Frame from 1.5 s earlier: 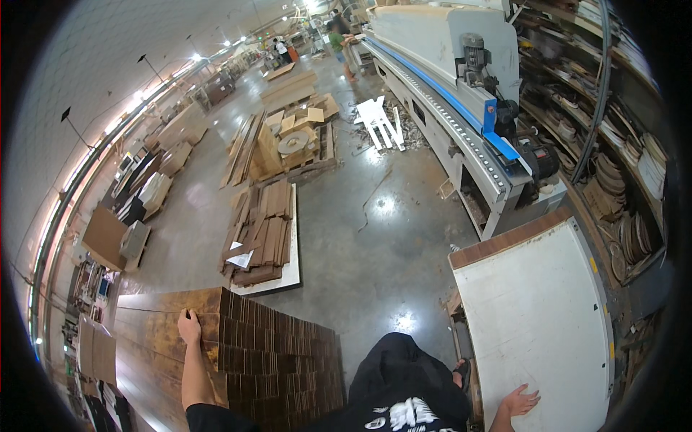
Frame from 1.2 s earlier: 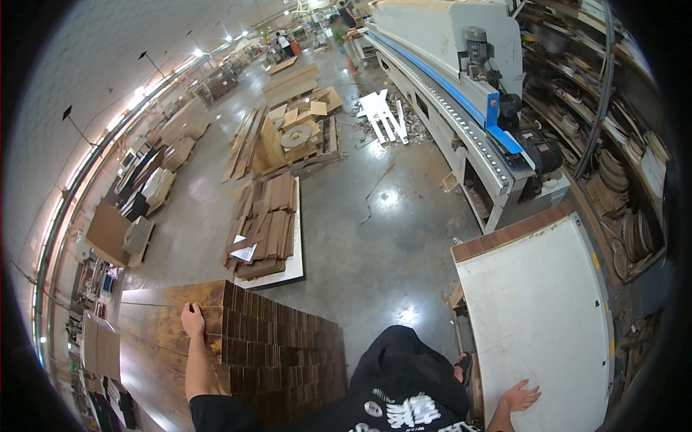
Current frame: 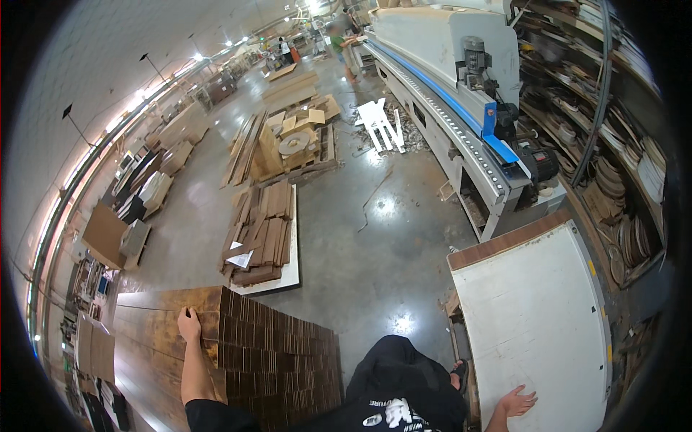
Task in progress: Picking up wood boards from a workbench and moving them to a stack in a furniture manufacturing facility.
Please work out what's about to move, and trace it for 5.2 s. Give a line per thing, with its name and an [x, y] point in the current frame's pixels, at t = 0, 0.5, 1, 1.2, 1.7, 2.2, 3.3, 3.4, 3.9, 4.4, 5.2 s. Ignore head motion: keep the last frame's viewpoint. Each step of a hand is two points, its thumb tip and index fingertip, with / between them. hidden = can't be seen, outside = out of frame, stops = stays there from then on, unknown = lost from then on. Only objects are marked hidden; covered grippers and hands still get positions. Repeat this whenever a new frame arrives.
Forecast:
right hand: [526, 386]/[536, 394] [526, 388]/[536, 394] [526, 388]/[536, 393] [525, 388]/[536, 393] [526, 388]/[536, 394] [526, 388]/[537, 393] [536, 372]/[546, 380] [543, 348]/[549, 353] [461, 298]/[417, 287] [417, 332]/[427, 301] [450, 315]/[434, 319]

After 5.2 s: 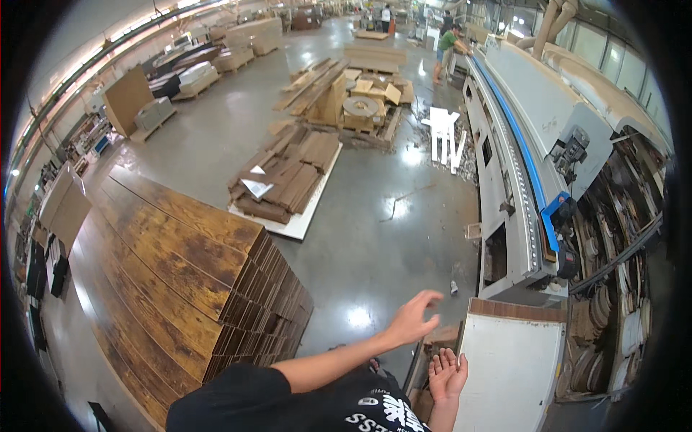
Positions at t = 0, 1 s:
right hand: [465, 354]/[447, 351] outside

